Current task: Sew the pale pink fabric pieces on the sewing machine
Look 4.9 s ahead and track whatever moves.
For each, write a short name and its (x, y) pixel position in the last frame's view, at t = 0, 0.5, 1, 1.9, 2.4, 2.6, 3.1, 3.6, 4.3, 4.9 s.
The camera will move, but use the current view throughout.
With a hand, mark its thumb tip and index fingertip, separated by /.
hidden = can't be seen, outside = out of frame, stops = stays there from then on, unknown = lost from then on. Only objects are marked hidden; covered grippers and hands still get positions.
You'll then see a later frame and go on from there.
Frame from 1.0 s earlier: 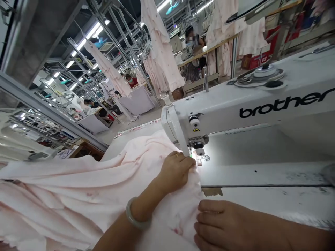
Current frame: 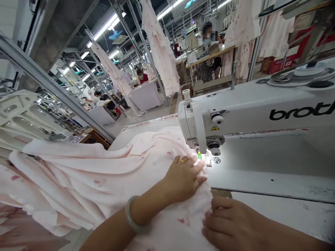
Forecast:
pale pink printed garment: (126, 178) (125, 178) (124, 175) (125, 171) (123, 173) (124, 173) (125, 169) (125, 168) (129, 165) (130, 168)
left hand: (206, 178)/(204, 163) (202, 182)/(205, 171) (197, 175)/(203, 168) (192, 160)/(197, 159) (198, 171)/(199, 170) (210, 200)/(202, 175) (189, 161)/(177, 171) (197, 169)/(187, 170) (197, 179)/(205, 178) (196, 176)/(203, 170)
right hand: (211, 235)/(214, 249) (209, 213)/(205, 227) (206, 197)/(202, 205) (202, 174)/(208, 188) unknown

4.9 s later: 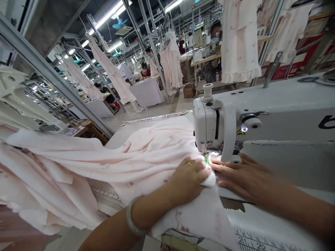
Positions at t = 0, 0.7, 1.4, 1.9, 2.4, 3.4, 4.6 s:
left hand: (202, 181)/(210, 175) (206, 172)/(203, 173) (204, 178)/(202, 182) (203, 180)/(210, 185) (205, 185)/(210, 184) (201, 168)/(203, 173) (188, 167)/(193, 166)

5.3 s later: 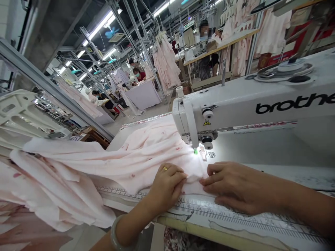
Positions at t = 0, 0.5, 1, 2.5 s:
left hand: (182, 179)/(189, 179) (202, 194)/(205, 184) (200, 190)/(206, 186) (193, 162)/(197, 164)
right hand: (214, 199)/(215, 202) (213, 187)/(218, 195) (212, 172)/(208, 175) (207, 174)/(199, 172)

